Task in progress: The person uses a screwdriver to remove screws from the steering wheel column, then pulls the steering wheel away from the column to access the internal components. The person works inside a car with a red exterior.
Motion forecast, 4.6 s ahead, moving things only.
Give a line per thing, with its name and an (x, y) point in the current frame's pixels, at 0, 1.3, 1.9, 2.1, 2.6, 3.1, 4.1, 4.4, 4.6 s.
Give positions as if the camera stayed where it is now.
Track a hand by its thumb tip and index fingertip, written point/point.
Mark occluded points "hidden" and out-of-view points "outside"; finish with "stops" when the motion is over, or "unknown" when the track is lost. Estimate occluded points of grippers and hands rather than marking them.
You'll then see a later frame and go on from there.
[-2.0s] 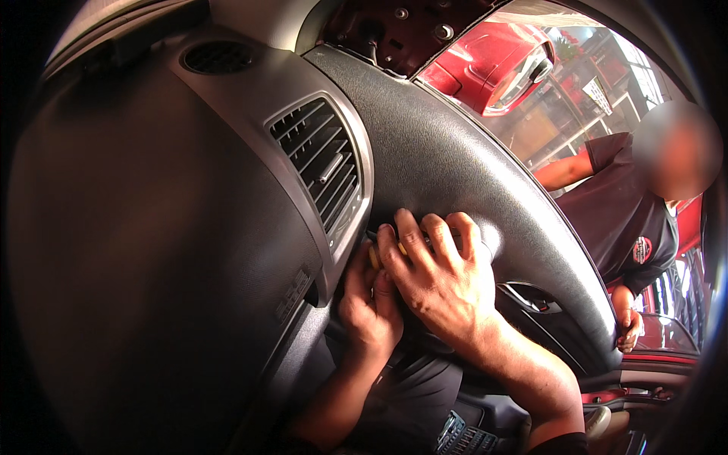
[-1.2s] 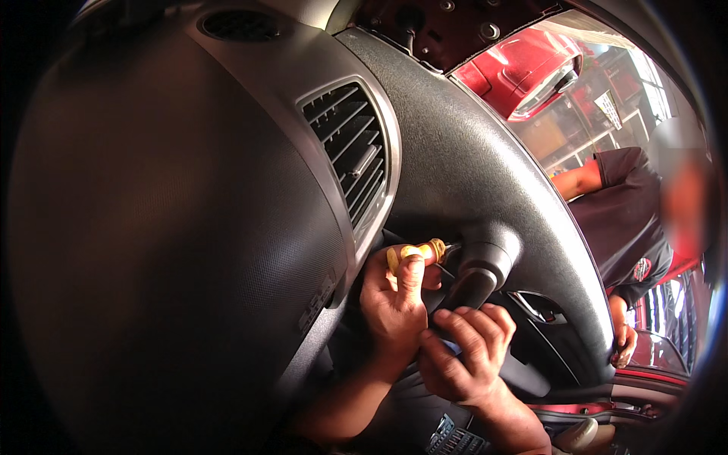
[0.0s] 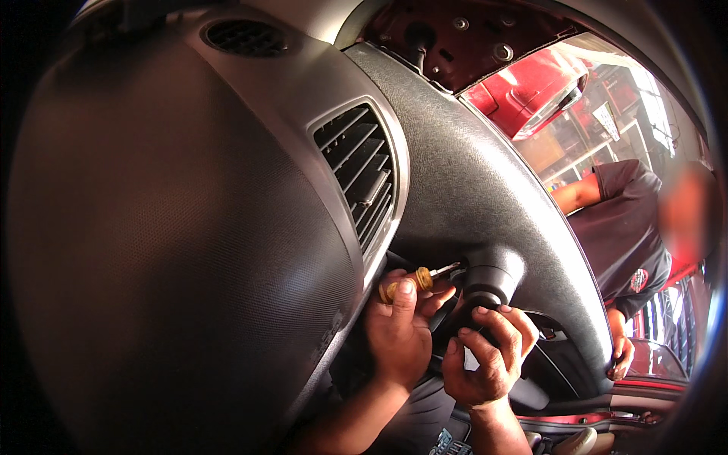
yellow and red stubby screwdriver: (411, 283) (420, 287) (425, 282) (423, 287) (429, 287) (423, 295) (419, 290) (422, 288) (427, 282)
left hand: (398, 284)/(415, 272) (424, 291)/(420, 276) (438, 285)/(419, 267) (433, 290)/(418, 271) (445, 297)/(420, 270) (443, 302)/(414, 274) (438, 301)/(402, 261) (438, 296)/(414, 266) (443, 289)/(423, 262)
right hand: (459, 343)/(462, 338) (458, 345)/(459, 340) (458, 342)/(460, 340) (457, 343)/(459, 340) (456, 343)/(458, 341) (454, 345)/(457, 342) (453, 303)/(453, 285) (456, 302)/(457, 298) (458, 300)/(459, 293)

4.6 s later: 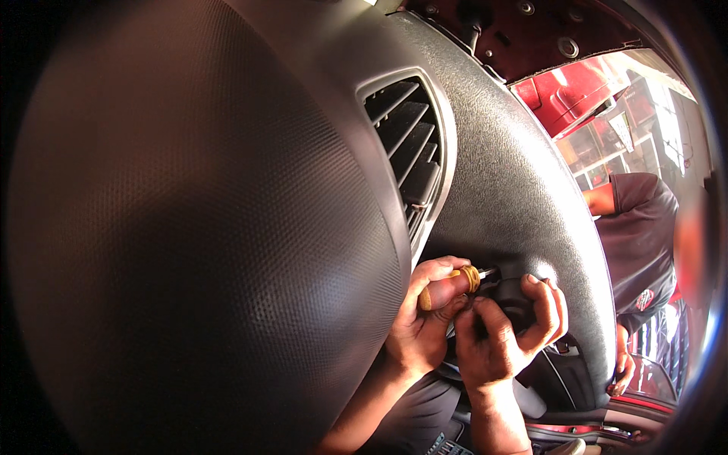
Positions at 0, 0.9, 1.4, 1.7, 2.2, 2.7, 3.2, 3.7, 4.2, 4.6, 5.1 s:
yellow and red stubby screwdriver: (452, 288) (454, 295) (457, 292) (462, 285) (461, 294) (462, 289) (454, 298) (463, 301) (464, 291) (437, 306) (240, 359)
left hand: (468, 297)/(450, 266) (458, 306)/(445, 277) (455, 312)/(447, 279) (456, 305)/(456, 273) (453, 310)/(452, 290) (463, 310)/(454, 273) (461, 313)/(452, 280) (468, 311)/(455, 283) (483, 303)/(462, 277) (446, 317)/(427, 291) (233, 352)/(219, 343)
right hand: (481, 308)/(485, 302) (482, 309)/(483, 298) (482, 301)/(487, 298) (487, 300)/(501, 316) (491, 295)/(503, 321) (488, 299)/(503, 320) (489, 301)/(504, 321) (494, 301)/(506, 322) (494, 299)/(507, 319) (489, 298)/(509, 315) (423, 348)/(470, 320)

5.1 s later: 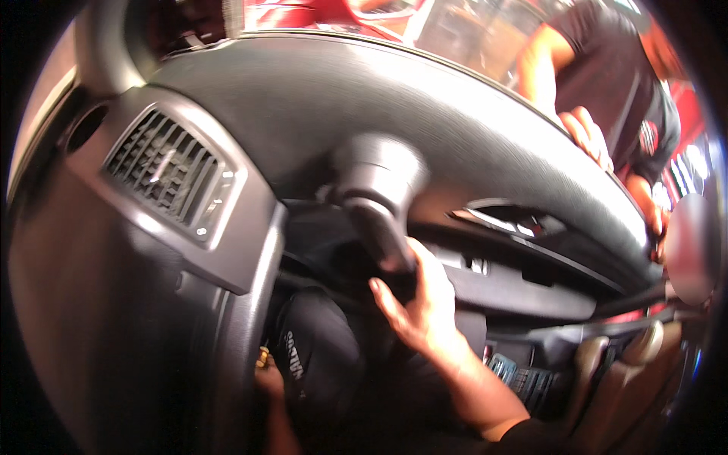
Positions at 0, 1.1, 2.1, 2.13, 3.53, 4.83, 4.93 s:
yellow and red stubby screwdriver: (263, 358) hidden hidden hidden (296, 384) hidden hidden
left hand: (269, 358)/(256, 356) (356, 212)/(372, 225) (314, 206)/(319, 223) (313, 210)/(319, 227) (410, 277)/(383, 288) (319, 344)/(298, 339) (374, 330)/(355, 324)
right hand: (370, 286)/(403, 240) (365, 272)/(379, 252) (619, 392)/(628, 378) (617, 393)/(626, 380) (497, 345)/(498, 331) (426, 290)/(427, 293) (426, 291)/(428, 292)

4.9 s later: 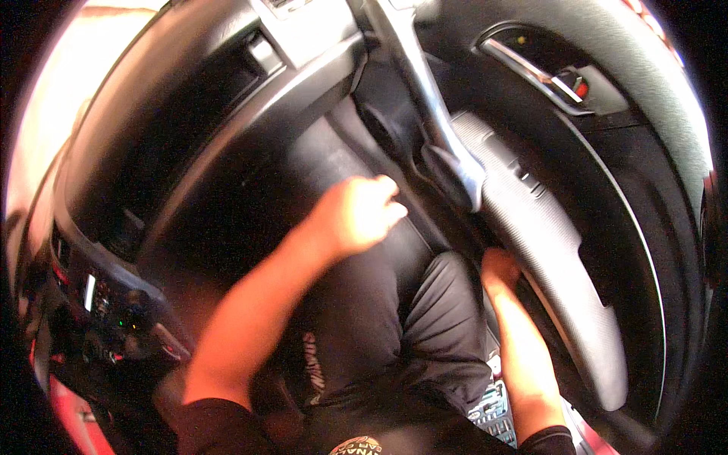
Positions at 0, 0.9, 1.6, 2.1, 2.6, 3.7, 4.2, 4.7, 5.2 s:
left hand: (398, 213)/(388, 197) (584, 386)/(609, 364) (597, 386)/(632, 362) (600, 386)/(636, 364) (589, 378)/(642, 349) (609, 366)/(652, 342) (609, 363)/(636, 330) (568, 442)/(595, 443) (565, 371)/(565, 345)
right hand: (493, 259)/(494, 264) (484, 282)/(488, 279) (504, 319)/(510, 316) (545, 367)/(536, 346) (527, 344)/(521, 326) (527, 348)/(525, 329) (519, 400)/(516, 391) (533, 352)/(528, 344) (534, 350)/(530, 328)

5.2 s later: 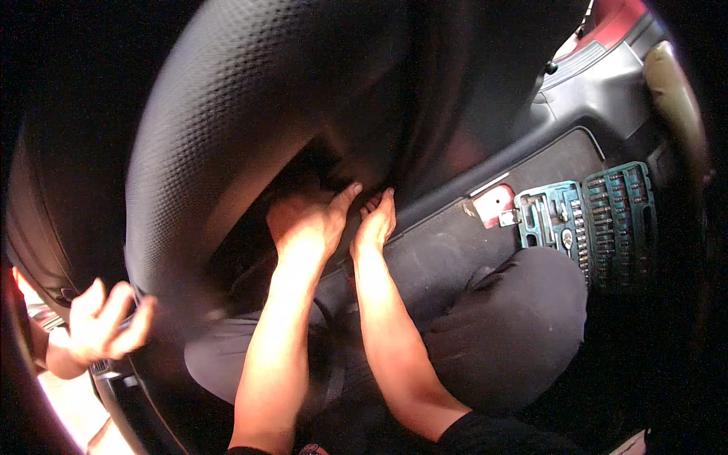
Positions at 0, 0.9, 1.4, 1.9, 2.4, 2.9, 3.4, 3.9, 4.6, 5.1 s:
left hand: (354, 182)/(322, 186) (311, 236)/(284, 229) (323, 230)/(298, 224) (243, 275)/(236, 273) (191, 311)/(192, 299) (205, 323)/(207, 306) (223, 367)/(222, 354) (210, 300)/(205, 287) (204, 319)/(190, 289) (204, 309)/(187, 293)
right hand: (394, 190)/(377, 189) (396, 186)/(383, 186) (396, 181)/(383, 179) (398, 183)/(393, 178) (399, 182)/(389, 175) (315, 245)/(310, 243) (201, 309)/(205, 290) (152, 318)/(144, 306) (119, 328)/(116, 309) (131, 345)/(127, 316)

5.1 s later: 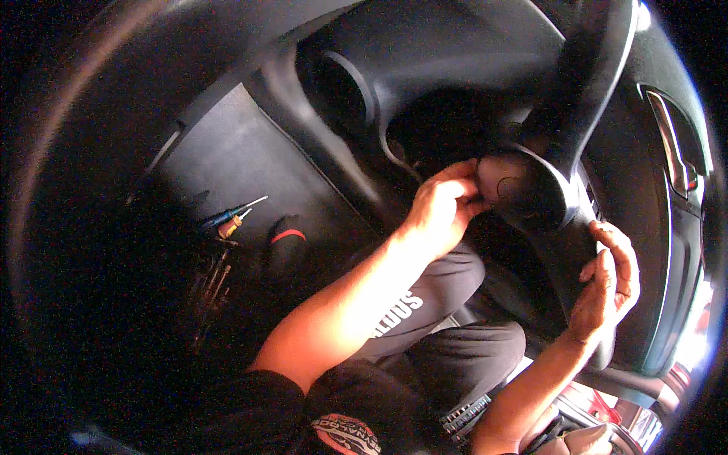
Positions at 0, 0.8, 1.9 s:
left hand: (472, 186)/(494, 166) (416, 155)/(441, 140) (421, 146)/(420, 153)
right hand: (605, 254)/(602, 230) (554, 245)/(549, 233) (555, 228)/(549, 216)

